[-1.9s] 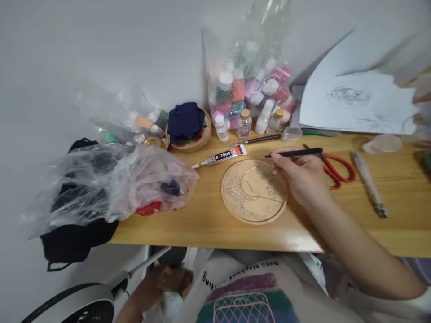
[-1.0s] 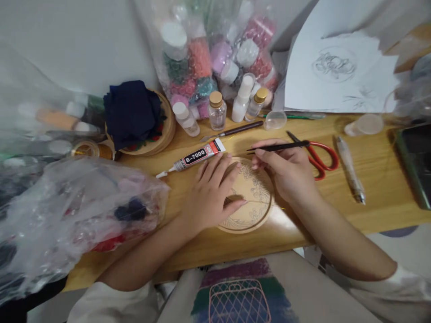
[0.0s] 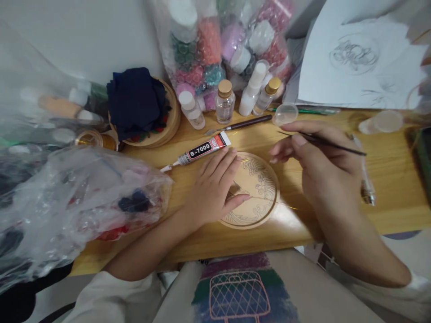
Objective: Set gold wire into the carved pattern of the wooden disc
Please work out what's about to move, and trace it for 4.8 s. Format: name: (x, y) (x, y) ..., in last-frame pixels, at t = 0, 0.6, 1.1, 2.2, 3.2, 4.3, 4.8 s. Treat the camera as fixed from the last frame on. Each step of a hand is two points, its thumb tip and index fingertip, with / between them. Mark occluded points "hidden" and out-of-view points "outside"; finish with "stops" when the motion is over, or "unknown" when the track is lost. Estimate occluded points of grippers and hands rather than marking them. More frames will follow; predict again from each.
black tweezers: (322, 143) (264, 182) (263, 181) (278, 151) (271, 154) stops
right hand: (293, 138)/(285, 131) (252, 190)/(243, 173) (252, 188)/(241, 170) (259, 146)/(256, 146) (252, 162)/(251, 150) (252, 162)/(251, 160) (252, 162)/(252, 159)

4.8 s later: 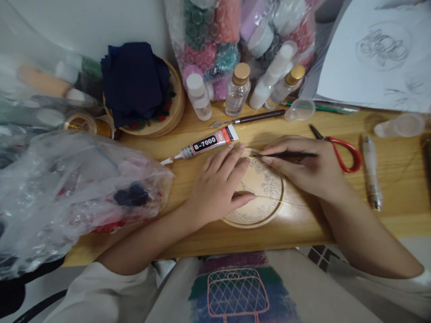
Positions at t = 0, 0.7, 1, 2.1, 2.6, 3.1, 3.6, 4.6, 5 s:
black tweezers: (284, 156) (285, 156) (284, 156) (286, 156) (286, 156) (285, 157) (285, 157) (336, 137) (312, 146)
right hand: (262, 160)/(262, 157) (263, 161)/(261, 158) (263, 161)/(262, 159) (265, 161)/(262, 159) (264, 160)/(262, 158) (264, 162)/(262, 161) (264, 162)/(262, 160) (296, 133)/(294, 135) (273, 145)/(278, 142)

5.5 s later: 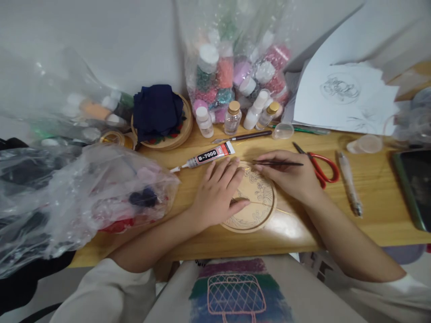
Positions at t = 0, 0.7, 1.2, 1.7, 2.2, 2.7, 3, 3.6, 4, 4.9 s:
black tweezers: (275, 163) (271, 166) (265, 166) (266, 166) (264, 168) (274, 161) (271, 165) stops
right hand: (254, 167)/(255, 161) (251, 172)/(251, 165) (251, 172)/(252, 166) (252, 169)/(253, 167) (247, 170)/(246, 166) (253, 166)/(254, 163) (252, 171)/(253, 168) stops

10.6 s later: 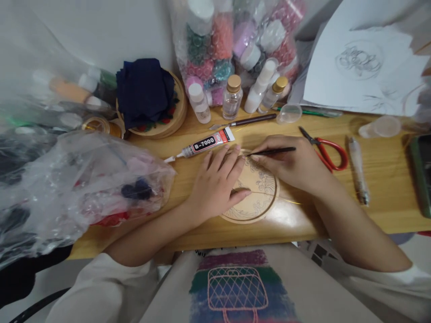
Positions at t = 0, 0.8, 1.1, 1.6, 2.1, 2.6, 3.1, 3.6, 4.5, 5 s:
black tweezers: (271, 152) (273, 151) (276, 149) (273, 151) (272, 151) (272, 153) (269, 153) (269, 154) (285, 144) (283, 145)
left hand: (249, 190)/(243, 159) (250, 190)/(243, 158) (251, 189)/(243, 157) (250, 190)/(243, 158) (250, 190)/(243, 158) (250, 190)/(243, 158) (250, 191)/(243, 159) (250, 190)/(243, 156) (230, 170)/(243, 153) (230, 171)/(242, 158)
right hand: (251, 157)/(254, 158) (251, 158)/(253, 157) (253, 157)/(255, 155) (252, 157)/(254, 156) (253, 157)/(254, 156) (253, 158)/(251, 158) (252, 158)/(249, 159) (252, 157)/(249, 158) (260, 149)/(261, 149) (258, 151)/(260, 150)

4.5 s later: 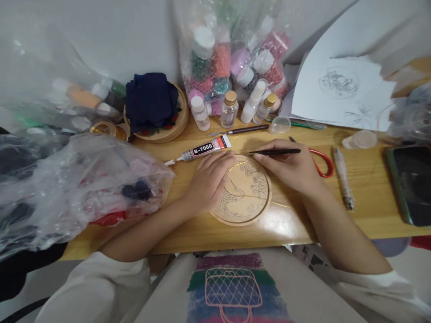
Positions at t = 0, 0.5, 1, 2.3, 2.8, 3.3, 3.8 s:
left hand: (226, 174)/(238, 158) (226, 175)/(238, 163) (225, 179)/(240, 165) (242, 193)/(240, 163) stops

